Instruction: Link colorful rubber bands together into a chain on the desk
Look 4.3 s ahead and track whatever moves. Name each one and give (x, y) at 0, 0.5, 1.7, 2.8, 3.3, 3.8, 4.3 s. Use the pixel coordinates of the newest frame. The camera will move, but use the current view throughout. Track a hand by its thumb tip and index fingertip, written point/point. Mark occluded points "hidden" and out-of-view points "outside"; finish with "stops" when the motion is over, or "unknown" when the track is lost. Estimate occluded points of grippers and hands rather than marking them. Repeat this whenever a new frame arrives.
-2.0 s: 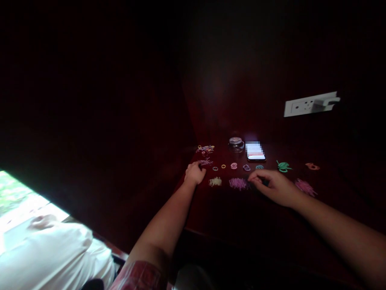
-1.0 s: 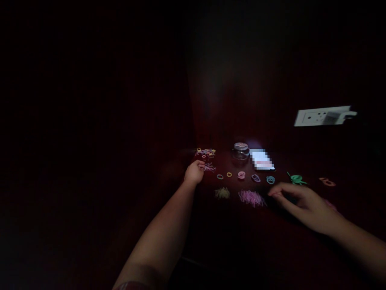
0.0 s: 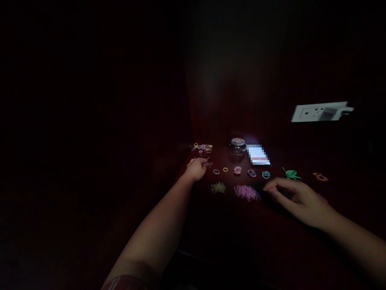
thin yellow rubber band: hidden hidden hidden hidden hidden (218, 160) (258, 183)
left hand: (205, 167)/(209, 161) (204, 167)/(209, 163) (201, 158)/(201, 156) (201, 166)/(199, 168) (198, 161)/(197, 163) (215, 160)/(214, 163) (255, 179)/(253, 182)
right hand: (267, 190)/(265, 193) (267, 190)/(265, 193) (269, 191)/(266, 193) (267, 193)/(265, 195) (268, 191)/(265, 195) (267, 190)/(264, 192) (264, 188)/(261, 187)

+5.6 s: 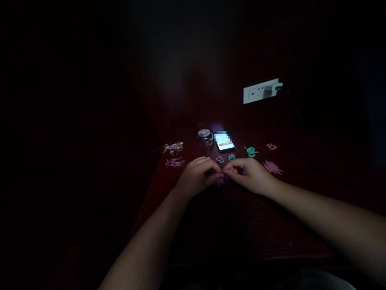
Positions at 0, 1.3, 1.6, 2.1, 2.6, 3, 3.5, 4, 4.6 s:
left hand: (224, 177)/(219, 174) (222, 173)/(222, 166) (222, 171)/(221, 169) (220, 169)/(219, 170) (221, 170)/(218, 174) (222, 174)/(219, 175) (222, 175)/(220, 175) (220, 174)/(218, 175) (219, 176)/(218, 173)

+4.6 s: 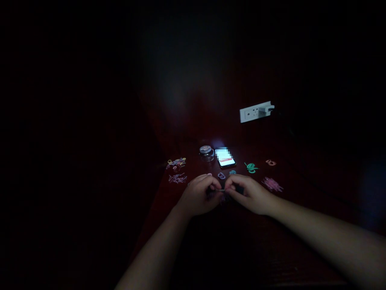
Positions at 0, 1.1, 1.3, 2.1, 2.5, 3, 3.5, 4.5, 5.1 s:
thin yellow rubber band: (223, 190) (224, 191) (224, 191) (224, 191) (224, 191) (222, 193) (179, 203) (187, 202) hidden
left hand: (221, 194)/(220, 190) (221, 193)/(219, 193) (219, 193)/(219, 193) (219, 193)/(219, 193) (219, 194)/(219, 194) (217, 197)/(216, 196) (177, 205)/(176, 209) (183, 206)/(184, 204) (175, 189)/(173, 183)
right hand: (226, 189)/(228, 193) (226, 190)/(229, 194) (227, 190)/(230, 194) (228, 190)/(229, 193) (228, 190)/(230, 194) (228, 194)/(227, 194) (229, 187)/(229, 186) stops

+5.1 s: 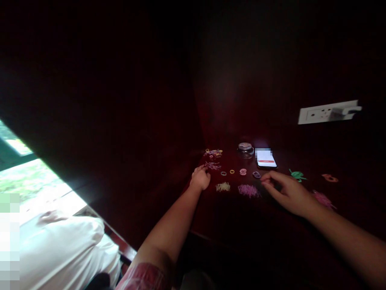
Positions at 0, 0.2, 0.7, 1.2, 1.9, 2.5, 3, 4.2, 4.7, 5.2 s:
left hand: (209, 173)/(208, 168) (208, 169)/(209, 165) (208, 167)/(210, 167) (212, 168)/(209, 166) (211, 165)/(211, 165) (208, 164)/(210, 161) (213, 164)/(214, 163) (255, 180)/(256, 178) (255, 181)/(254, 178) (253, 180)/(258, 176)

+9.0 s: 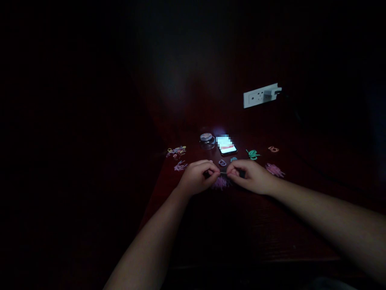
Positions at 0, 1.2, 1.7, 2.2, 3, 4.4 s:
thin yellow rubber band: (223, 173) (224, 173) (223, 171) (224, 172) (202, 168) (185, 190)
left hand: (218, 174)/(219, 174) (220, 174)/(221, 174) (218, 172)/(218, 172) (219, 173)/(219, 173) (197, 171)/(198, 171) (181, 189)/(180, 193)

